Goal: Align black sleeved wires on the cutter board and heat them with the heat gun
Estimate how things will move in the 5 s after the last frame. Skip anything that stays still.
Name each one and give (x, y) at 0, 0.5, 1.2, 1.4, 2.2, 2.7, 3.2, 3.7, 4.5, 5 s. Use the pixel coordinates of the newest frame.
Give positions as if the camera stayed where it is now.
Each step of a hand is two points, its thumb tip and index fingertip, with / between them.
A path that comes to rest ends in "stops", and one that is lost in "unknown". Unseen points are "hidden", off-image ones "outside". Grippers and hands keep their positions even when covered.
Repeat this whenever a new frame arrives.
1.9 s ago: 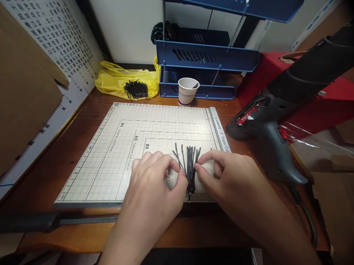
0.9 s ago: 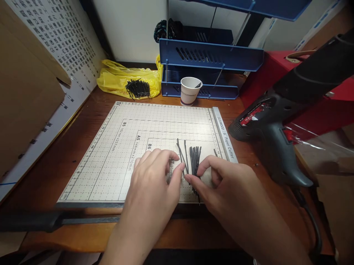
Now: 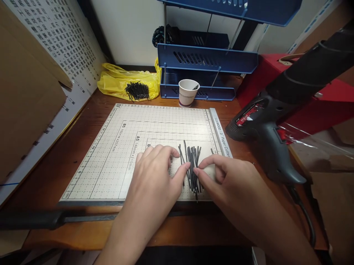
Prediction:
left hand: (185, 163)/(178, 161) (188, 165)/(181, 166) (186, 166)/(180, 167) (187, 166)/(181, 167) (186, 165)/(180, 167) (184, 169)/(180, 168) (180, 165)/(179, 169) (179, 167)/(177, 171) (181, 193)/(175, 187) (185, 191)/(176, 182)
right hand: (199, 170)/(201, 172) (204, 169)/(205, 175) (202, 169)/(207, 176) (205, 168)/(211, 181) (195, 164)/(207, 172) (197, 169)/(210, 172) (197, 174)/(209, 179) (199, 186)/(210, 190) (203, 195)/(212, 197) (206, 193)/(211, 192)

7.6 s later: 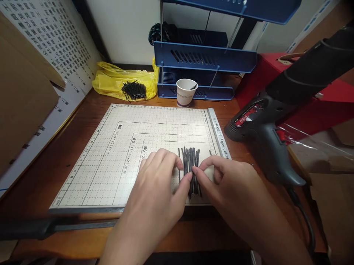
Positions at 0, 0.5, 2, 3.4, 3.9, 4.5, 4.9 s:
bundle of black sleeved wires: (191, 170) (190, 169) (191, 171) (192, 160) (199, 164) (188, 153) (190, 160)
left hand: (184, 171)/(181, 174) (189, 170)/(183, 175) (186, 170)/(182, 174) (176, 182)/(186, 173) (195, 168)/(201, 187) (196, 159)/(203, 158) (197, 167)/(204, 159)
right hand: (200, 170)/(203, 175) (208, 167)/(211, 178) (201, 167)/(206, 173) (203, 169)/(203, 180) (203, 173)/(222, 191) (194, 166)/(192, 182) (198, 170)/(204, 192)

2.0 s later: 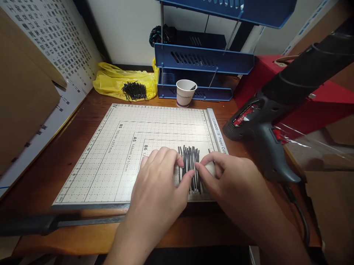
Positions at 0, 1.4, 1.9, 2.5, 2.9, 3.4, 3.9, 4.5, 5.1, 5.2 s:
bundle of black sleeved wires: (190, 169) (191, 158) (198, 160) (187, 151) (190, 157) (192, 159) (185, 158) (174, 155) (191, 164) (191, 164)
left hand: (186, 168)/(181, 171) (176, 178)/(186, 171) (194, 164)/(200, 183) (195, 156)/(202, 156) (196, 164)/(202, 157) (196, 168)/(204, 160) (197, 160)/(205, 156) (187, 149)/(194, 157) (200, 166)/(219, 170) (200, 166)/(218, 168)
right hand: (200, 165)/(205, 171) (202, 167)/(202, 177) (202, 169)/(219, 186) (194, 162)/(191, 178) (197, 167)/(203, 188) (196, 169)/(210, 195) (193, 177)/(186, 190) (198, 187)/(208, 164) (198, 179)/(191, 205) (197, 183)/(184, 191)

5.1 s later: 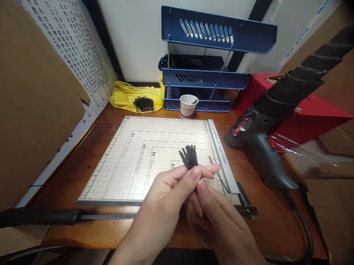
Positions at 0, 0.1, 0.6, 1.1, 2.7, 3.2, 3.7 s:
left hand: (199, 167)/(215, 172) (198, 166)/(214, 170) (196, 168)/(204, 170) (198, 170)/(201, 186) (200, 167)/(201, 179) (201, 167)/(206, 179) (203, 169)/(204, 187)
right hand: (198, 177)/(192, 202) (197, 180)/(187, 191) (196, 182)/(193, 210) (195, 179)/(196, 214) unknown

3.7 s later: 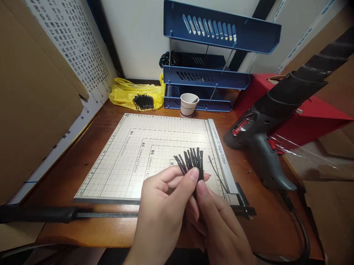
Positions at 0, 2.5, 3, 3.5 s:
bundle of black sleeved wires: (194, 168) (193, 108) (188, 93) hidden
left hand: (202, 168)/(203, 187) (191, 159)/(198, 161) (190, 166)/(198, 173) (192, 169)/(195, 172)
right hand: (200, 192)/(179, 193) (195, 115)/(204, 133) (189, 90)/(200, 94) unknown

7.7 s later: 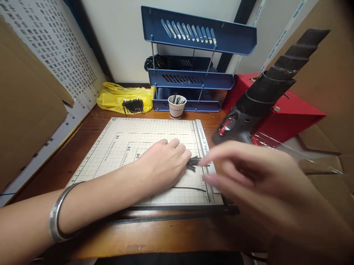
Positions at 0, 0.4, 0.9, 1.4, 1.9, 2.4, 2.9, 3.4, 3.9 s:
left hand: (183, 165)/(180, 163) (184, 166)/(178, 168) (188, 170)/(180, 170) (188, 169)/(189, 164) (180, 167)/(187, 162) (201, 182)/(186, 156) (203, 185)/(190, 156) (200, 181)/(188, 155) (200, 179)/(186, 154)

